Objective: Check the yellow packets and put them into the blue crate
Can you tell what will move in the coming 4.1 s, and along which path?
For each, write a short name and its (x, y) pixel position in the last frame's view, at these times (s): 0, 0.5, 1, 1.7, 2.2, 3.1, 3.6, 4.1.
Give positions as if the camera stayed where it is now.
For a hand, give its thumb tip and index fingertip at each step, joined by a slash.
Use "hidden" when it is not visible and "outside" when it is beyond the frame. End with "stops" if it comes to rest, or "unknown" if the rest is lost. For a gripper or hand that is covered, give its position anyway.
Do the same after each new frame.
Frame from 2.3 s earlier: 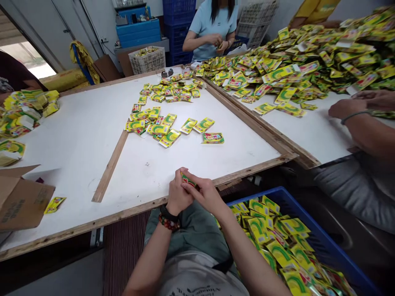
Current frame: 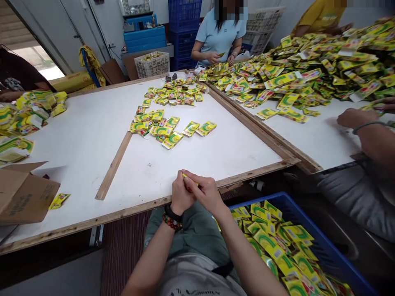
yellow packet: (186, 178) (249, 217) hidden hidden hidden hidden hidden hidden
yellow packet: (207, 128) (207, 128) (209, 125) (194, 186) (195, 187) (190, 182) hidden hidden
yellow packet: hidden hidden hidden hidden (208, 146) (208, 146) (208, 146) (205, 183)
left hand: (196, 183)/(189, 179) (206, 193)/(200, 179) (196, 183)/(196, 175) (202, 188)/(190, 181) (202, 189)/(191, 175) (199, 189)/(194, 175) (197, 184)/(199, 178) (202, 184)/(197, 166)
right hand: (187, 180)/(181, 170) (242, 199)/(238, 191) (201, 134)/(201, 125) (199, 180)/(197, 166) (194, 176)/(192, 164) (191, 188)/(182, 176) (218, 158)/(215, 141) (203, 175)/(197, 173)

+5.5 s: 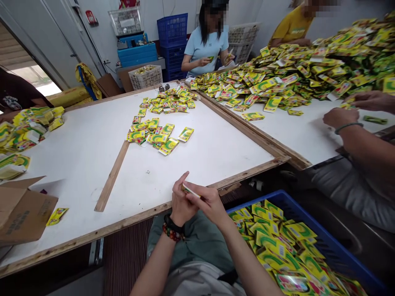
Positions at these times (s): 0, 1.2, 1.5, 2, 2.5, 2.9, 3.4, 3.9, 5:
yellow packet: (186, 134) (186, 134) (185, 132) (187, 190) (189, 190) (186, 188) hidden hidden hidden
yellow packet: hidden hidden hidden (212, 154) (212, 154) (212, 154) (212, 154) (198, 188) (190, 188)
left hand: (198, 194)/(185, 178) (196, 191)/(197, 184) (190, 186)/(184, 173) (200, 194)/(182, 177) (201, 195)/(189, 177) (197, 194)/(192, 180) (196, 191)/(192, 178) (203, 193)/(192, 173) (197, 191)/(189, 180)
right hand: (187, 193)/(182, 182) (205, 161)/(202, 151) (185, 139)/(180, 136) (191, 185)/(185, 177) (188, 188)/(183, 179) (187, 193)/(179, 181) (241, 172)/(228, 157) (199, 177)/(191, 169) (189, 183)/(184, 175)

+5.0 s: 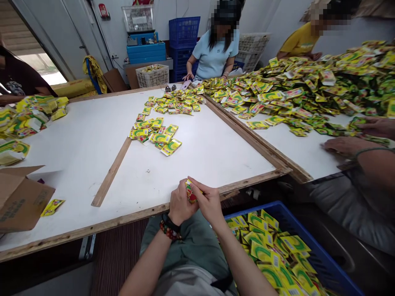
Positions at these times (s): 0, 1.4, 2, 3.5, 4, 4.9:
yellow packet: (171, 147) (182, 185) (192, 198) hidden hidden hidden
yellow packet: hidden hidden hidden (152, 139) (169, 187) (185, 198)
left hand: (197, 195)/(190, 183) (190, 190)/(175, 172) (195, 203)/(188, 188) (157, 143)/(151, 136) (169, 193)/(166, 176) (190, 202)/(179, 187)
right hand: (190, 186)/(186, 178) (185, 175)/(179, 181) (191, 192)/(184, 182) (225, 207)/(217, 198) (169, 192)/(168, 175) (184, 192)/(180, 179)

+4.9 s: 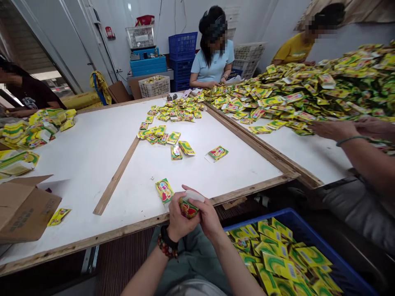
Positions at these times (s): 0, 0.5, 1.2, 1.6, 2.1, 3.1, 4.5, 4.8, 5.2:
yellow packet: (190, 206) (189, 207) (185, 199) hidden hidden hidden hidden hidden hidden
yellow packet: (164, 191) (164, 191) (164, 191) (166, 196) (188, 208) (230, 217) hidden hidden hidden
yellow packet: (217, 154) (217, 154) (217, 154) (217, 154) (217, 154) (217, 154) (192, 207) (194, 205) (194, 197)
left hand: (195, 210)/(184, 195) (197, 212)/(186, 197) (193, 207)/(190, 197) (157, 197)/(172, 190) (190, 213)/(183, 196) (204, 221)/(192, 194) (198, 212)/(188, 198) (202, 207)/(186, 190) (202, 203)/(191, 189)
right hand: (188, 199)/(184, 186) (187, 206)/(183, 194) (184, 207)/(175, 192) (251, 235)/(250, 224) (190, 199)/(184, 187) (227, 219)/(220, 210) (193, 195)/(190, 193) (194, 195)/(188, 189) (192, 197)/(188, 189)

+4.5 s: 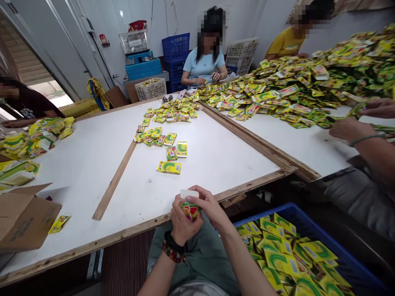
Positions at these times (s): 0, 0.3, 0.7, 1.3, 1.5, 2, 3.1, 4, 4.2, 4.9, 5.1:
yellow packet: (189, 207) (191, 205) (191, 196) (194, 203) (187, 198) (196, 202) (190, 201) hidden hidden hidden hidden
yellow packet: (169, 168) (169, 168) (169, 168) (169, 168) (169, 168) (169, 168) (169, 168) (179, 192) (181, 194) (189, 207) (189, 205)
left hand: (195, 212)/(184, 198) (198, 207)/(182, 191) (198, 203)/(187, 190) (200, 208)/(191, 192) (197, 206)/(190, 191) (201, 211)/(191, 189) (202, 212)/(194, 188) (187, 194)/(173, 176) (190, 198)/(176, 186) (197, 210)/(187, 196) (194, 208)/(186, 199)
right hand: (187, 195)/(185, 194) (188, 195)/(183, 189) (187, 197)/(183, 190) (184, 199)/(178, 193) (182, 200)/(174, 193) (185, 199)/(180, 191) (194, 196)/(189, 189) (185, 200)/(176, 187) (188, 210)/(182, 192) (189, 201)/(184, 191) (184, 205)/(177, 195)

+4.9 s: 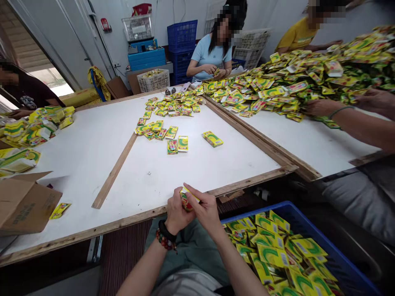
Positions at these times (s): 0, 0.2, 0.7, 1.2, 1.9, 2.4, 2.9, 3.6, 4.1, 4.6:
yellow packet: (172, 146) (172, 146) (172, 146) (172, 163) (178, 191) (182, 192) hidden hidden hidden hidden
yellow packet: (183, 144) (183, 144) (183, 144) (183, 144) (183, 144) (183, 144) (189, 147) (181, 194) (181, 194) (185, 194)
left hand: (194, 203)/(185, 189) (192, 201)/(184, 192) (186, 166)/(186, 157) (176, 172)/(171, 155) unknown
right hand: (187, 194)/(182, 184) (182, 197)/(176, 187) (254, 228)/(251, 223) (209, 197)/(204, 187) (181, 197)/(176, 187) (183, 198)/(177, 187) (257, 229)/(248, 218) (187, 184)/(189, 197) (182, 195)/(178, 186) (190, 197)/(184, 187)

